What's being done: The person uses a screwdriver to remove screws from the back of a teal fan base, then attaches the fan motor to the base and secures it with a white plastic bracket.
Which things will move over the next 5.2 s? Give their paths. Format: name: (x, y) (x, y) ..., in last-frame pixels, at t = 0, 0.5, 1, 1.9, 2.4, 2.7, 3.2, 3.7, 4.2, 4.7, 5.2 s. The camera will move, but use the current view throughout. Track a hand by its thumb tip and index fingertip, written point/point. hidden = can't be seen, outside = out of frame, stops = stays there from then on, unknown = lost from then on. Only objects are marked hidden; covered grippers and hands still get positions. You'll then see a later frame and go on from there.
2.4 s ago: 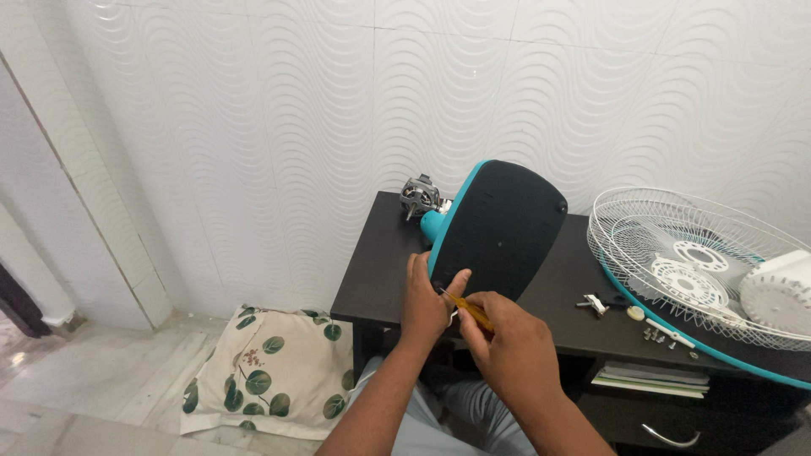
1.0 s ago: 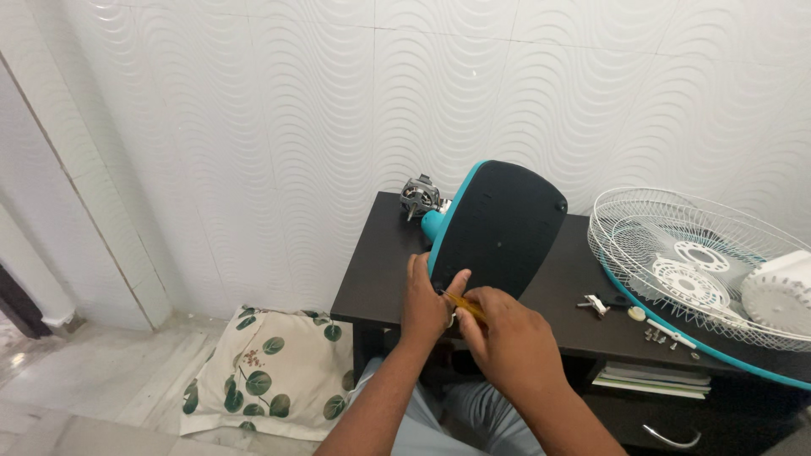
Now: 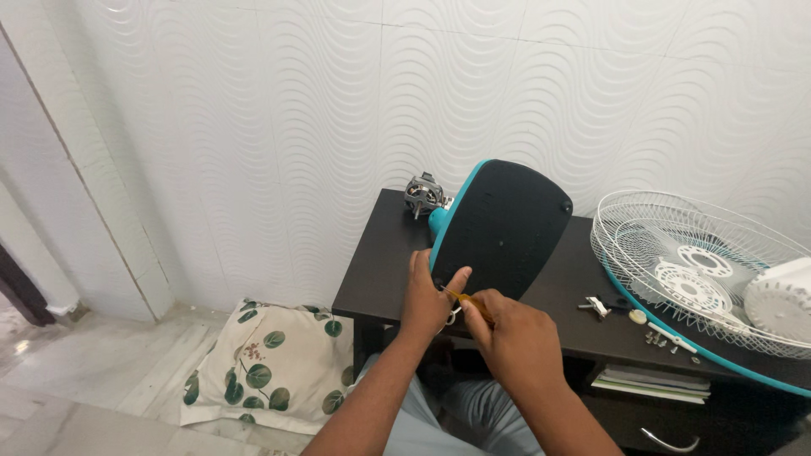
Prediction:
yellow-handled screwdriver: (469, 301) (471, 304) (471, 303) (477, 310) (477, 314) (478, 315) (477, 316) (469, 312) stops
left hand: (470, 270)/(440, 257) (470, 270)/(441, 257) (469, 268)/(440, 255) (482, 279)/(452, 265) (485, 284)/(450, 266) stops
right hand: (463, 308)/(475, 304) (459, 302)/(478, 310) (462, 310)/(471, 298) (472, 321)/(477, 302) (470, 319)/(475, 304) (467, 319)/(473, 306) (466, 319)/(474, 306) (462, 321)/(472, 308) (459, 325)/(471, 319) (468, 316)/(473, 321) (459, 316)/(470, 320)

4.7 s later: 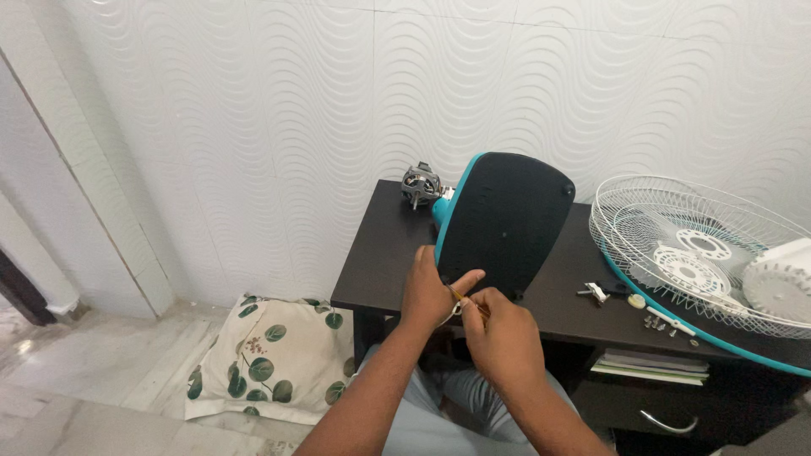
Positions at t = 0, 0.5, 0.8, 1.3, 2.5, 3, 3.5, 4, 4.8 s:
teal fan base with black underside: (502, 225) (501, 228) (503, 225) (502, 226) (503, 225) (502, 225) (502, 226) (489, 222) (480, 228)
yellow-handled screwdriver: (466, 301) (464, 301) (469, 302) (468, 302) (457, 299) (456, 300) (463, 303) (566, 285) (553, 297)
left hand: (485, 275)/(444, 261) (486, 276)/(446, 262) (486, 276)/(445, 262) (486, 276)/(442, 259) (488, 277)/(441, 261) (488, 278)/(443, 263) (486, 276)/(444, 260) (462, 265)/(427, 238) (430, 245)/(419, 241)
right hand: (468, 306)/(473, 311) (459, 307)/(470, 311) (461, 307)/(475, 303) (467, 303)/(468, 309) (456, 305)/(448, 319) (460, 314)/(459, 314) (468, 308)/(460, 307) (549, 286)/(553, 271) (530, 309)/(551, 280)

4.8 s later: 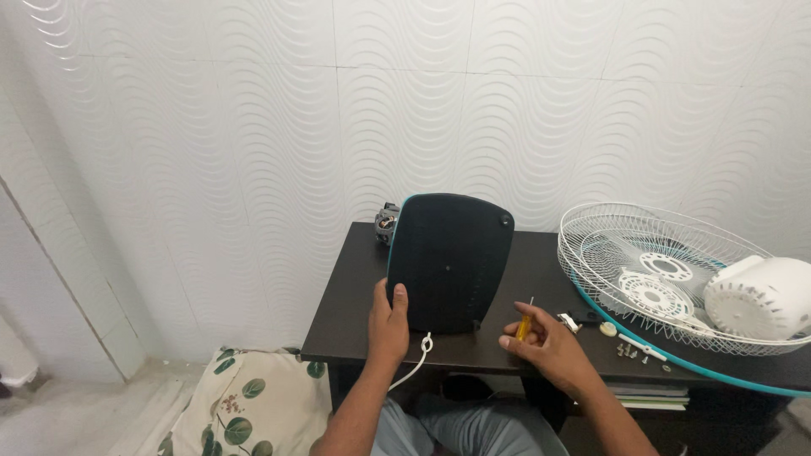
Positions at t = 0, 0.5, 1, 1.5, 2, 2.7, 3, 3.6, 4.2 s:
teal fan base with black underside: (449, 262) (446, 263) (429, 264) (440, 264) (449, 264) (482, 255) (480, 254) stops
yellow-handled screwdriver: (525, 324) (533, 331) (537, 336) (536, 333) stops
left hand: (402, 282)/(392, 278) (399, 284)/(394, 281) (391, 292)/(376, 270) (400, 307)/(387, 277) (400, 317)/(397, 273) (419, 296)/(406, 286) (435, 317)/(415, 284) (425, 322)/(423, 292) (432, 324)/(425, 297)
right hand: (503, 339)/(522, 307) (513, 322)/(514, 326) (518, 322)/(510, 330) (509, 332)/(512, 331) (503, 333)/(510, 322) (505, 335)/(513, 306) stops

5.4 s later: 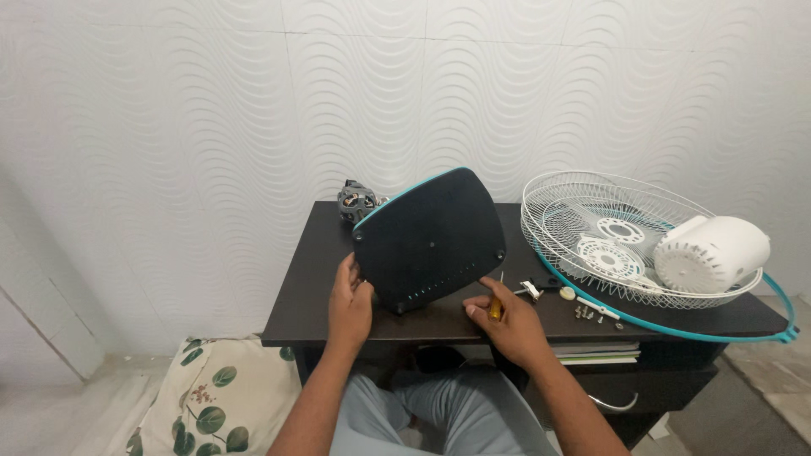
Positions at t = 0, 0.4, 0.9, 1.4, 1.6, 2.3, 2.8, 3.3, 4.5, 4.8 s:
teal fan base with black underside: (428, 241) (418, 245) (397, 260) (356, 274) (339, 283) (316, 274) (330, 270) (315, 261) (288, 261) (292, 276)
yellow-handled screwdriver: (495, 304) (498, 304) (503, 303) (496, 305) (495, 305) (496, 302) (496, 302) (481, 284) (424, 257) (431, 230)
left hand: (366, 283)/(354, 251) (371, 269)/(348, 253) (339, 267)/(327, 249) (295, 252)/(299, 236) (279, 251)/(289, 235) (406, 211)/(376, 183) (421, 242)/(408, 207) (350, 274)/(364, 237) (322, 274)/(264, 237) (332, 301)/(275, 261)
right hand: (471, 309)/(483, 279) (471, 311)/(478, 285) (473, 310)/(479, 300) (467, 312)/(473, 295) (467, 312)/(473, 296) (468, 310)/(474, 290) (465, 311)/(476, 287) (454, 292)/(475, 272) (409, 268)/(417, 246) (400, 256)/(417, 238)

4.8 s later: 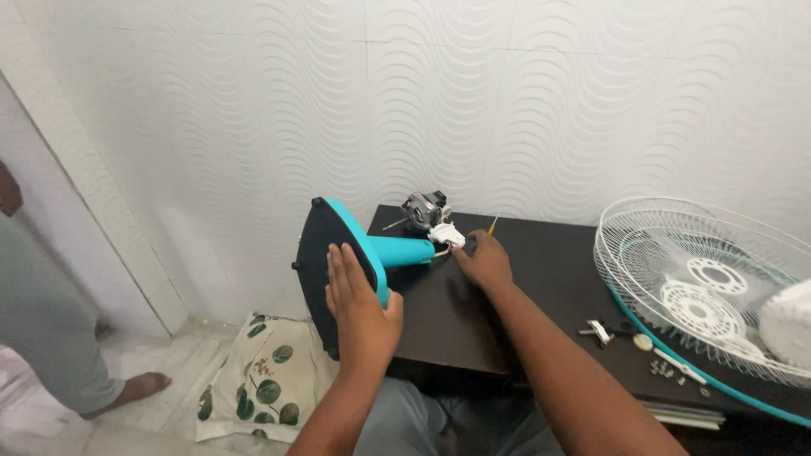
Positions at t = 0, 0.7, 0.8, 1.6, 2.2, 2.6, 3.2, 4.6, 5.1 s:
teal fan base with black underside: (355, 263) (367, 282) (354, 279) (327, 279) (327, 272) (328, 265) (333, 263) (314, 273) (313, 275)
yellow-handled screwdriver: (490, 231) (496, 239) (494, 243) (545, 252) (551, 270) (555, 282) stops
metal fan motor with white bracket: (428, 214) (477, 239) (485, 243) (502, 252) (507, 247) (507, 247) (507, 247) (501, 253) (502, 258)
left hand: (390, 292)/(340, 248) (399, 332)/(347, 276) (391, 328)/(340, 272) (326, 298)/(279, 263) (321, 296)/(272, 250) (321, 300)/(293, 254) (355, 268)/(317, 236) (430, 301)/(417, 263) (432, 300)/(413, 266)
right hand: (455, 254)/(473, 237) (454, 259)/(481, 264) (456, 258)/(480, 266) (516, 265)/(520, 245) (526, 281)/(567, 265) (506, 265)/(528, 230) (463, 279)/(469, 259) (473, 257)/(486, 239) (484, 245)/(523, 242)

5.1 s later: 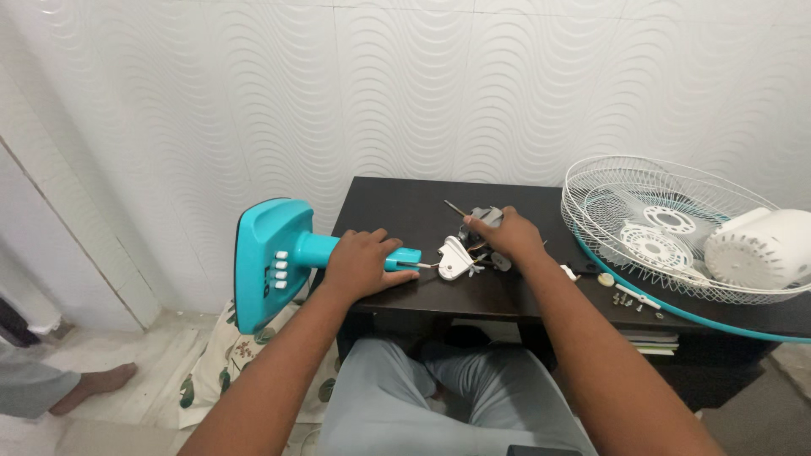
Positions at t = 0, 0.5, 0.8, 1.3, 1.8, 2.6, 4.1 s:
teal fan base with black underside: (294, 258) (287, 259) (281, 258) (281, 273) (287, 272) (290, 356) (379, 394)
metal fan motor with white bracket: (485, 236) (485, 240) (487, 246) (488, 253) (491, 248) (486, 249) (411, 226)
left hand: (416, 279)/(396, 246) (412, 280)/(391, 248) (409, 283)/(388, 253) (406, 293)/(390, 254) (398, 284)/(392, 239) (382, 310)/(367, 252) (383, 335)/(397, 293)
right hand: (466, 222)/(506, 219) (470, 231)/(511, 225) (472, 239)/(515, 237) (473, 241)/(533, 242) (485, 240)/(537, 245) (481, 247)/(529, 231) (415, 291)/(397, 149)

